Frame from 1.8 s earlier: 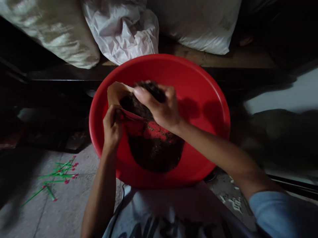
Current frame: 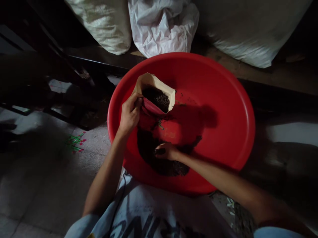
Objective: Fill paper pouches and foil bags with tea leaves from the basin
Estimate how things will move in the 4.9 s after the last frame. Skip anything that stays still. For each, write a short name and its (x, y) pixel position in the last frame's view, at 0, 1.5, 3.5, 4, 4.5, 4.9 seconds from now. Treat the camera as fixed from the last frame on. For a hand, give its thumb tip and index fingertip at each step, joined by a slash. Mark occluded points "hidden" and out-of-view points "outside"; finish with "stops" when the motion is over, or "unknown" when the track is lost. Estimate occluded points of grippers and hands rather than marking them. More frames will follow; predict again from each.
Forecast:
loose dark tea leaves: (160, 151) (169, 150) (169, 150) (169, 150) (162, 154) (169, 139)
right hand: (156, 155)/(155, 151) (155, 135)/(154, 123) (184, 87)/(179, 85) (161, 147)/(157, 139) (156, 160)/(155, 155) (159, 143)/(157, 140)

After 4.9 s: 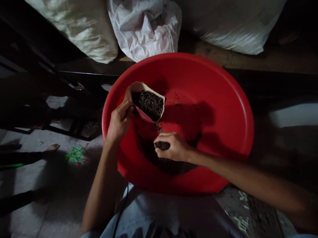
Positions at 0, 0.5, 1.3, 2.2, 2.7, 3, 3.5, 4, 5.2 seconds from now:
maroon paper pouch: (147, 104) (149, 103) (153, 103) (137, 134) (144, 131) (147, 124) (162, 129) (158, 129) (163, 135)
loose dark tea leaves: (162, 145) (149, 94) (173, 161) stops
right hand: (156, 149)/(154, 146) (142, 91)/(136, 88) (179, 77)/(178, 91) (136, 131)/(133, 126) (175, 121)/(175, 115) (171, 119)/(169, 129) (186, 120)/(184, 129) (168, 146)/(171, 129) unknown

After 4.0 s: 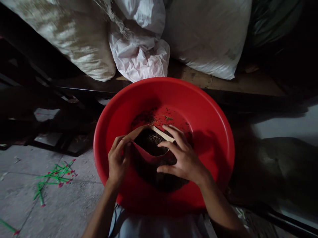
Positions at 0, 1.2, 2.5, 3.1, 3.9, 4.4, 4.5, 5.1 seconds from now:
maroon paper pouch: (150, 145) (154, 151) (155, 145) (147, 144) (141, 158) (145, 149) (147, 148) (150, 135)
left hand: (129, 142)/(134, 141) (133, 144)/(138, 143) (134, 144)/(137, 146) (136, 146)/(136, 139) (121, 152)/(129, 140) (143, 157)/(143, 151) (145, 156)/(144, 150) (138, 148)/(124, 133)

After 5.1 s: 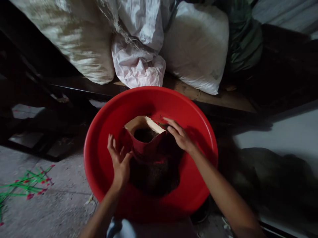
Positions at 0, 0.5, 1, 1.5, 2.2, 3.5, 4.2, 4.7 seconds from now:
maroon paper pouch: (146, 138) (149, 159) (149, 158) (147, 162) (143, 164) (137, 164) (135, 157) (140, 159)
left hand: (134, 149)/(121, 134) (125, 156)/(136, 152) (130, 159)/(131, 158) (124, 162)/(131, 162) (128, 163)/(135, 161) (125, 160)/(130, 158) (130, 160)/(135, 158) (130, 159)/(136, 158)
right hand: (166, 127)/(165, 119) (167, 157)/(165, 157) (174, 150)/(167, 154) (178, 153)/(167, 155) (152, 157)/(150, 159) (134, 158)/(138, 161) (141, 156)/(143, 160) (145, 157)/(145, 159)

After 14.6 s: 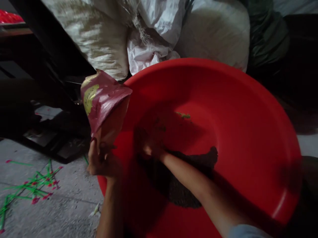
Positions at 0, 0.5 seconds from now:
left hand: (103, 145)/(94, 140) (113, 146)/(107, 140)
right hand: (135, 143)/(133, 132) (168, 119)/(168, 111)

